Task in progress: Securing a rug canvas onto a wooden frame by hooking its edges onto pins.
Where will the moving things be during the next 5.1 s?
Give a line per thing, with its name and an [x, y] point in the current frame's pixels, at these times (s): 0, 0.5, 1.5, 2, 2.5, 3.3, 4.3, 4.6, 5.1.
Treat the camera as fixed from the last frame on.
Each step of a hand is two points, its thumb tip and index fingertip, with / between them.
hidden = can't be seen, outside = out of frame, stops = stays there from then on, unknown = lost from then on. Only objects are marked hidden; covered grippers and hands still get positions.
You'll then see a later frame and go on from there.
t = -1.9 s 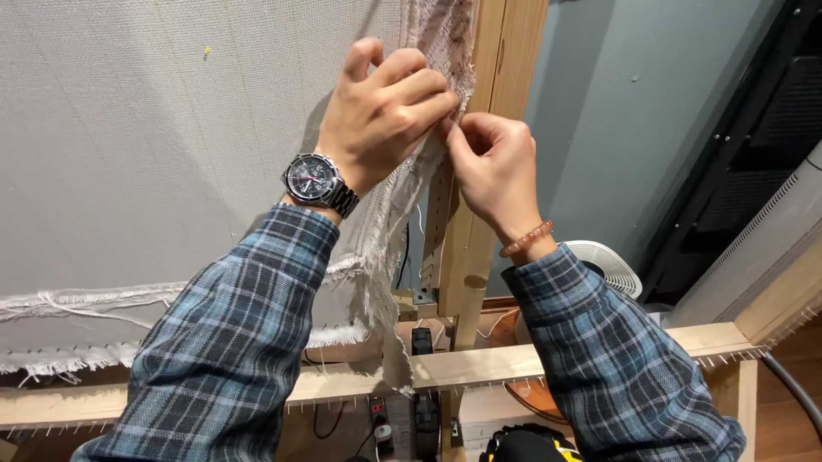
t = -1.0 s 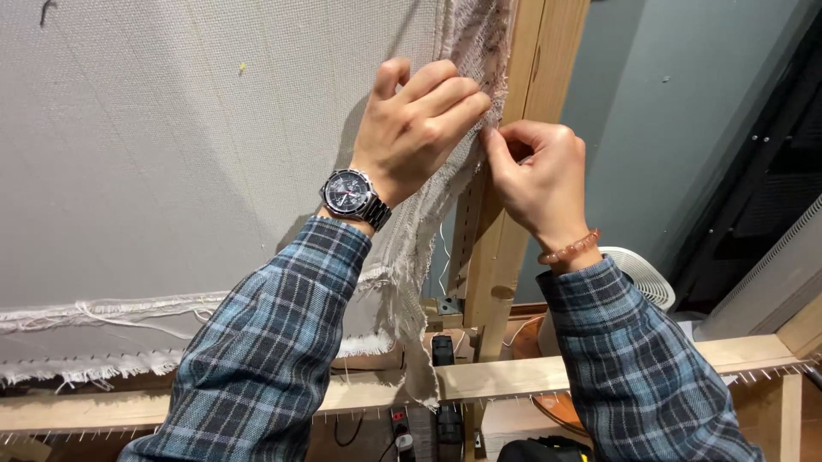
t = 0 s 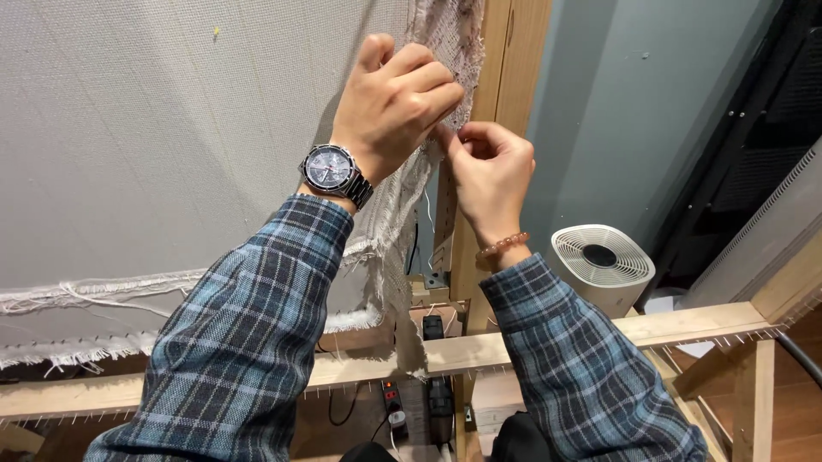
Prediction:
white rug canvas with frayed edges: [200, 141] [199, 143] [212, 151] [223, 153] [225, 153] [223, 157] [225, 164] stops
left hand: [438, 82]/[438, 106] [441, 79]/[440, 106] [439, 117]/[443, 127] [443, 105]/[451, 120] [446, 105]/[448, 123] [446, 138]/[436, 148] [435, 131]/[435, 152] stops
right hand: [439, 129]/[453, 139] [455, 129]/[466, 166] [442, 150]/[445, 176] [453, 148]/[481, 187] [460, 146]/[464, 179] [461, 148]/[461, 154] [431, 170]/[453, 206] [428, 166]/[459, 204] [454, 169]/[450, 178]

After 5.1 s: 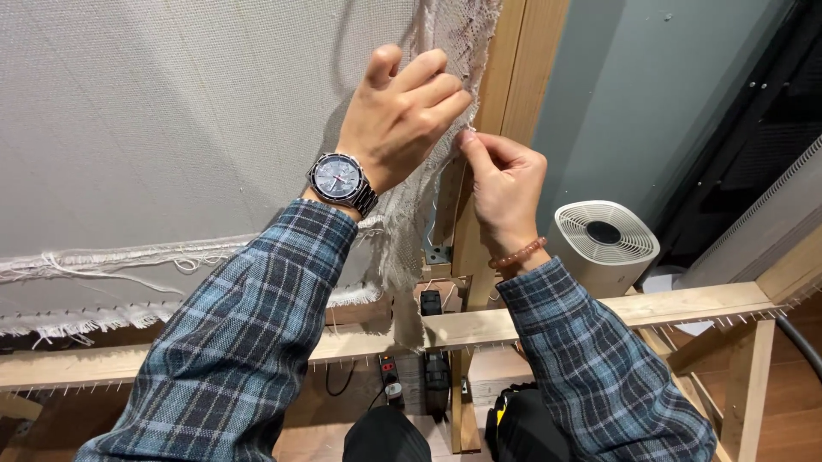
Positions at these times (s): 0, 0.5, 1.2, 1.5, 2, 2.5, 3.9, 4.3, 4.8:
left hand: [448, 90]/[446, 111] [447, 109]/[446, 113] [440, 86]/[441, 111] [445, 90]/[443, 112] [449, 59]/[446, 89] [456, 61]/[454, 84] [443, 111]/[439, 131] [441, 107]/[436, 134] [448, 113]/[442, 135]
right hand: [463, 134]/[458, 144] [463, 130]/[458, 151] [444, 133]/[451, 150] [445, 131]/[455, 163] [449, 131]/[466, 172] [466, 138]/[461, 146] [445, 157]/[448, 170] [444, 150]/[461, 190] [463, 157]/[456, 164]

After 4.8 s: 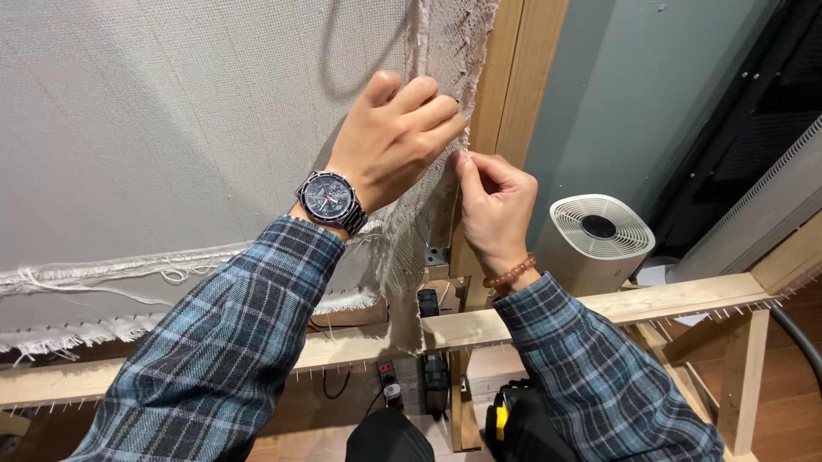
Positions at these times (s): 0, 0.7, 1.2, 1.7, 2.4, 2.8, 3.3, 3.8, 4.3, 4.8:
white rug canvas with frayed edges: [197, 127] [193, 130] [195, 144] [197, 146] [196, 135] [191, 130] [193, 136] [189, 145] [186, 144] [169, 102]
left hand: [444, 110]/[438, 133] [438, 115]/[434, 133] [434, 133]/[434, 154] [433, 132]/[431, 155] [437, 134]/[435, 153] [441, 139]/[437, 152] [427, 135]/[429, 151] [424, 162]/[421, 151] [407, 180]/[379, 115] [329, 169]/[301, 141]
right hand: [460, 155]/[453, 162] [457, 152]/[451, 161] [440, 188]/[447, 189] [427, 170]/[430, 194] [450, 173]/[443, 174] [453, 175]/[449, 171] [450, 170]/[441, 180] [449, 172]/[454, 178] [448, 188]/[444, 195] [154, 31]/[147, 4]

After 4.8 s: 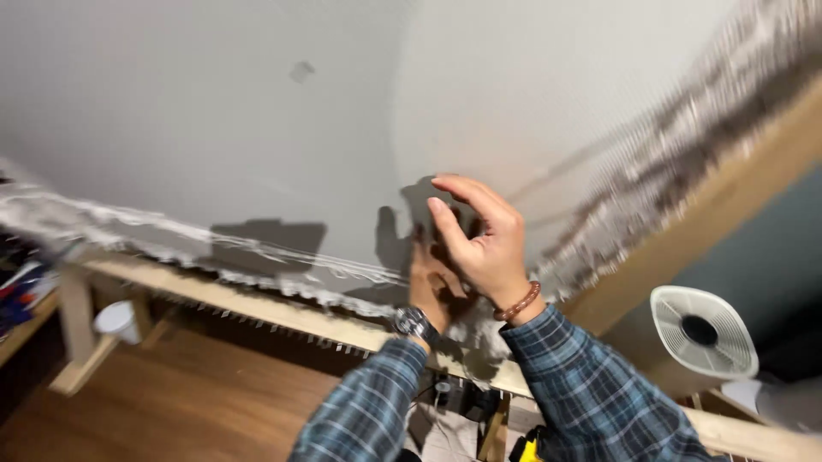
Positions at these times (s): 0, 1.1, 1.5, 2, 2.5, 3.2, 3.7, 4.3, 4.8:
white rug canvas with frayed edges: [347, 128] [347, 128] [347, 128] outside outside outside outside outside outside
left hand: [488, 261]/[472, 227] outside outside outside outside outside outside outside outside
right hand: [434, 199]/[435, 180] [139, 99]/[174, 104] outside outside outside outside outside outside outside

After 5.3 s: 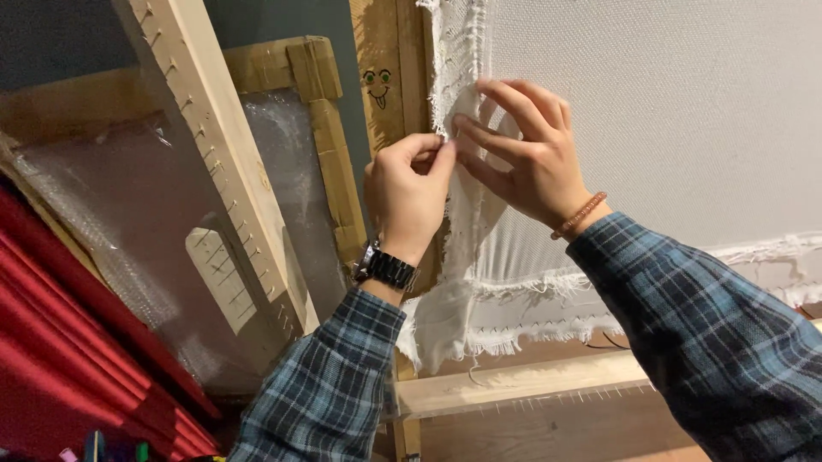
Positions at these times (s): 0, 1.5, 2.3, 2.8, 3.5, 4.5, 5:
white rug canvas with frayed edges: [642, 139] [636, 153] [633, 163] [633, 165] stops
left hand: [450, 141]/[449, 149] [444, 178]/[440, 175] [442, 176]/[431, 175] [456, 213]/[450, 214] [460, 223]/[459, 227] [450, 197]/[443, 188] [450, 184]/[450, 189]
right hand: [457, 147]/[453, 121] [457, 162]/[450, 143] [448, 187]/[454, 184] [457, 197]/[458, 193] [460, 198]/[459, 194] [456, 183]/[458, 179] [458, 181]/[461, 178]

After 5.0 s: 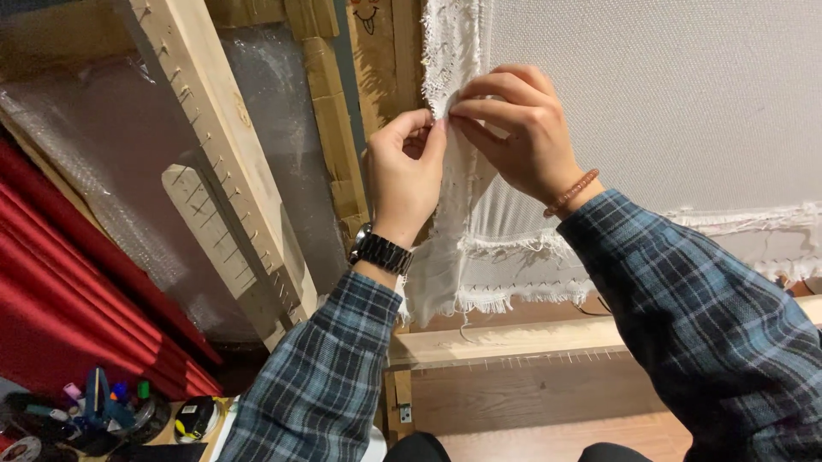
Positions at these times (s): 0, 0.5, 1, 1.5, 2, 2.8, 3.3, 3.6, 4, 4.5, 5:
white rug canvas with frayed edges: [642, 121] [635, 121] [640, 124] [636, 126] [639, 126] [627, 139] [628, 142] [626, 145] [622, 150] stops
left hand: [442, 120]/[442, 127] [437, 116]/[436, 131] [452, 152]/[452, 158] [441, 146]/[443, 161] [432, 150]/[434, 158] [442, 172]/[446, 178] [434, 169]/[435, 173] [430, 174]/[427, 176] [450, 192]/[446, 207] [441, 192]/[443, 203] [432, 198]/[431, 203]
right hand: [450, 118]/[453, 114] [447, 119]/[446, 113] [451, 136]/[451, 131] [450, 140]/[451, 131] [451, 139]/[453, 132] [446, 151]/[450, 151] [448, 148]/[451, 148] [447, 173]/[454, 174] [444, 170]/[451, 171] [447, 173]/[451, 170] [445, 189]/[449, 183]

